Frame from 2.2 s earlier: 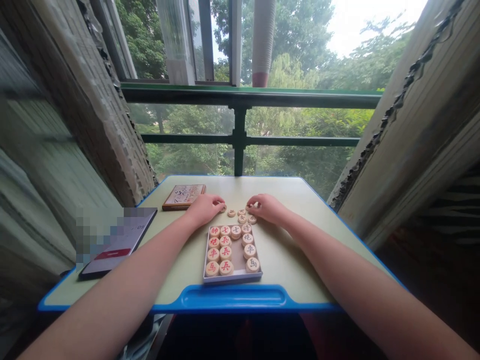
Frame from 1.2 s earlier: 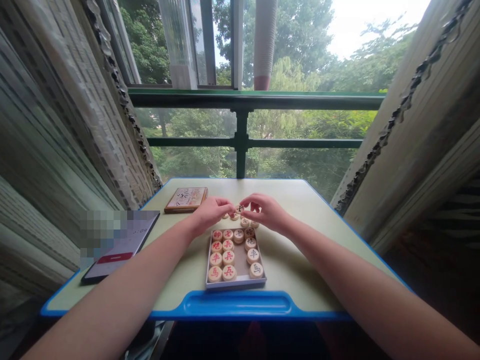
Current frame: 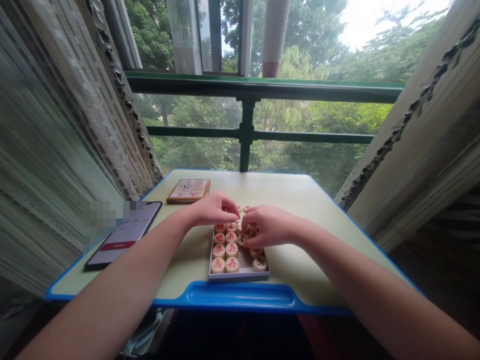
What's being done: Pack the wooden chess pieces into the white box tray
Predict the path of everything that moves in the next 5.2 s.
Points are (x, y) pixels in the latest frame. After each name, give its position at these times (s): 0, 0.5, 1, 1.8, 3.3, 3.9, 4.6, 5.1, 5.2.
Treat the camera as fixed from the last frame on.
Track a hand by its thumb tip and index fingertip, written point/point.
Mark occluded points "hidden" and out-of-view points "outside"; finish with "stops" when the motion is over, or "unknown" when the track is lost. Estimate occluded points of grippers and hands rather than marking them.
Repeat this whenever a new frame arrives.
left hand: (234, 219)/(239, 221) (233, 218)/(238, 221) (233, 217)/(239, 222) (233, 218)/(239, 223) (228, 222)/(236, 227) (227, 224)/(235, 229) (228, 238)/(227, 236) (231, 242)/(234, 241) (234, 240)/(236, 239)
right hand: (247, 243)/(245, 236) (248, 242)/(243, 235) (248, 239)/(242, 237) (244, 244)/(244, 244) (243, 248)/(250, 244) (245, 246)/(243, 242) (246, 239)/(244, 236) (256, 233)/(251, 233) (259, 235)/(253, 234)

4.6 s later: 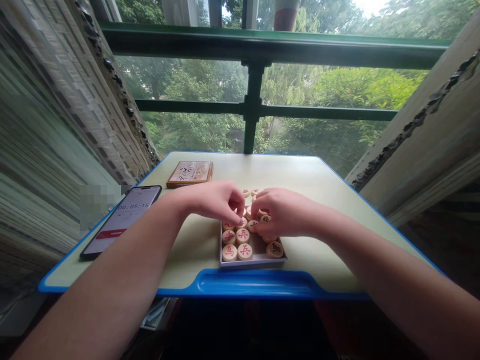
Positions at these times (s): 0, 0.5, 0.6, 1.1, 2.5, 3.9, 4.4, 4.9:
left hand: (240, 223)/(238, 221) (243, 228)/(246, 227) (247, 226)/(248, 225) (255, 223)/(252, 224) (242, 214)/(241, 218) (244, 222)/(242, 219) (244, 216)/(245, 216) (249, 190)/(249, 191)
right hand: (259, 225)/(256, 222) (271, 219)/(265, 218) (275, 220)/(267, 219) (275, 237)/(261, 235) (270, 233)/(270, 243) (272, 186)/(263, 188) (274, 190)/(264, 191) (275, 200)/(271, 196)

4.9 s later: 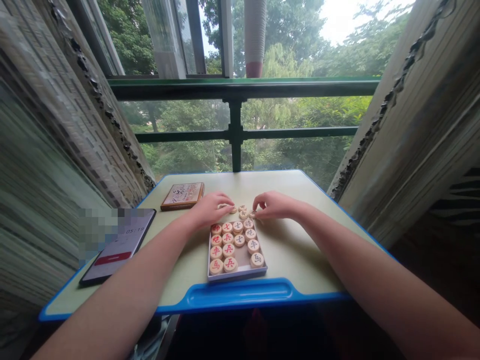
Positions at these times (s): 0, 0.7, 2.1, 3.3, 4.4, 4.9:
round wooden chess piece, black character: (252, 214) (248, 210) (242, 204) (241, 226) (244, 235) (248, 244)
left hand: (234, 207)/(235, 208) (241, 216)/(240, 207) (242, 211)/(241, 204) (238, 232)/(240, 226) (227, 232)/(236, 234) (230, 237)/(239, 241)
right hand: (257, 215)/(255, 211) (252, 214)/(247, 210) (245, 208)/(243, 206) (244, 231)/(241, 225) (246, 239)/(241, 233) (250, 247)/(247, 248)

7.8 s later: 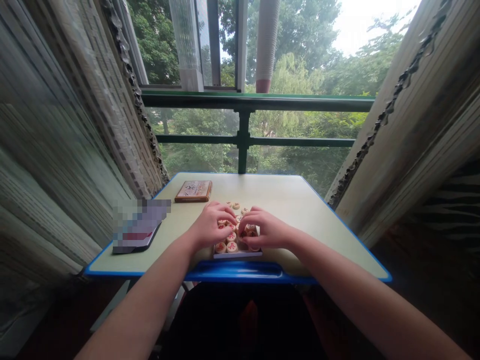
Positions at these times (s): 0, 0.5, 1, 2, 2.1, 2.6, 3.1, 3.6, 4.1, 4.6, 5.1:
left hand: (230, 226)/(236, 228) (228, 224)/(235, 226) (227, 222)/(233, 227) (229, 223)/(235, 227) (228, 224)/(235, 227) (228, 224)/(236, 227) (227, 224)/(236, 226) (224, 219)/(234, 224) (225, 210)/(234, 211) (237, 201)/(246, 202) (233, 202)/(239, 203)
right hand: (245, 240)/(239, 237) (243, 239)/(237, 239) (243, 239)/(239, 241) (241, 242)/(239, 242) (240, 243)/(240, 242) (243, 243)/(242, 242) (242, 243)/(244, 242) (243, 241)/(245, 233) (255, 205)/(250, 205) (254, 211)/(251, 209) (254, 207)/(253, 203)

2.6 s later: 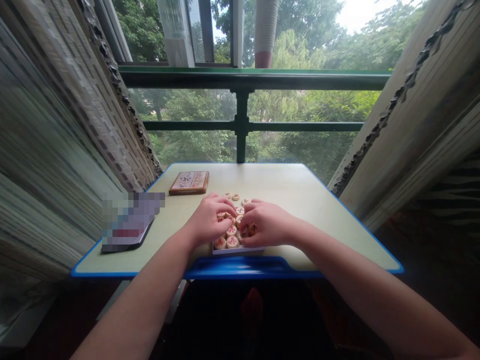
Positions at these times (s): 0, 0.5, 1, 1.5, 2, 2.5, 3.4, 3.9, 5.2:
round wooden chess piece, black character: (250, 198) (250, 198) (250, 198) (250, 198) (254, 201) (256, 194) (247, 239) (247, 240) (245, 242)
left hand: (228, 218)/(236, 221) (227, 218)/(237, 220) (223, 212)/(234, 217) (224, 202)/(234, 203) (237, 192)/(247, 192) (233, 193)/(240, 194) (230, 192)/(235, 192) (231, 190)/(237, 191) (228, 195)/(232, 193)
right hand: (245, 238)/(244, 236) (244, 238)/(246, 236) (245, 235)/(247, 227) (257, 196)/(251, 196) (256, 202)/(252, 201) (256, 198)/(255, 194) (249, 248)/(245, 237) (248, 248)/(242, 241) (256, 223)/(247, 226)

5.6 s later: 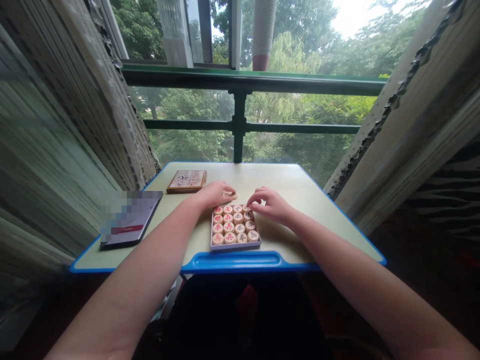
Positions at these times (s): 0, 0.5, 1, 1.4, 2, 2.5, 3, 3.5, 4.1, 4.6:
round wooden chess piece: (233, 196) (237, 191) (250, 193) (248, 192) (253, 213) (269, 226) hidden hidden (256, 200) (257, 189)
left hand: (233, 199)/(235, 194) (239, 193)/(237, 189) (249, 200)/(251, 189) (250, 199)/(246, 192) (249, 195)/(249, 194) (244, 190)/(243, 191) (251, 226)/(251, 223) (254, 214)/(259, 214) (247, 201)/(249, 200) (252, 197)/(254, 188)
right hand: (251, 206)/(247, 208) (251, 198)/(247, 198) (254, 190)/(251, 195) (251, 191)/(250, 189) (252, 196)/(250, 193) (271, 227)/(268, 225) (274, 211)/(273, 216) (274, 214)/(273, 216) (258, 205)/(255, 195) (256, 192)/(254, 187)

